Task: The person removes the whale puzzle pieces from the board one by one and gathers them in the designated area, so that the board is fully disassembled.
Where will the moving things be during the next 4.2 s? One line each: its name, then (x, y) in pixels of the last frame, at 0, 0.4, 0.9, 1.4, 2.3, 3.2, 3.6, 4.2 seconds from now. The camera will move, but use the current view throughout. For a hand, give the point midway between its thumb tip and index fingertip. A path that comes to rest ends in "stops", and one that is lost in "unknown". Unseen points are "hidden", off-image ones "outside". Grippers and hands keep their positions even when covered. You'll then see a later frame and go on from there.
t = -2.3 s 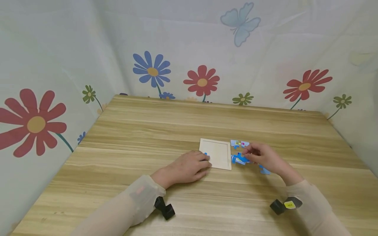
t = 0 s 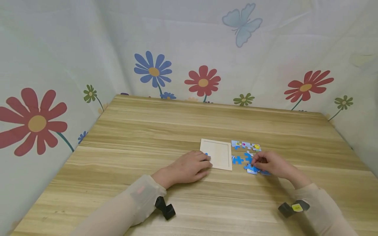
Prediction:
left hand: (206, 168) (206, 168) (207, 168) (206, 165) (200, 159) stops
right hand: (248, 163) (248, 163) (248, 158) (242, 152) (221, 151) (205, 154) stops

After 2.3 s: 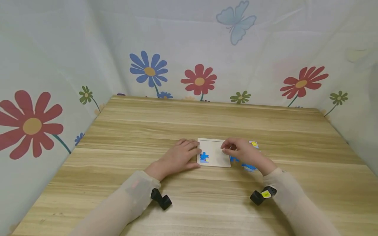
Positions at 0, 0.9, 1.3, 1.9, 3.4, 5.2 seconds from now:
blue whale puzzle corner piece: (204, 157) (204, 157) (203, 157) (203, 156) (223, 151) (237, 166)
right hand: (218, 149) (203, 153) (201, 155) (202, 152) (220, 146) (233, 161)

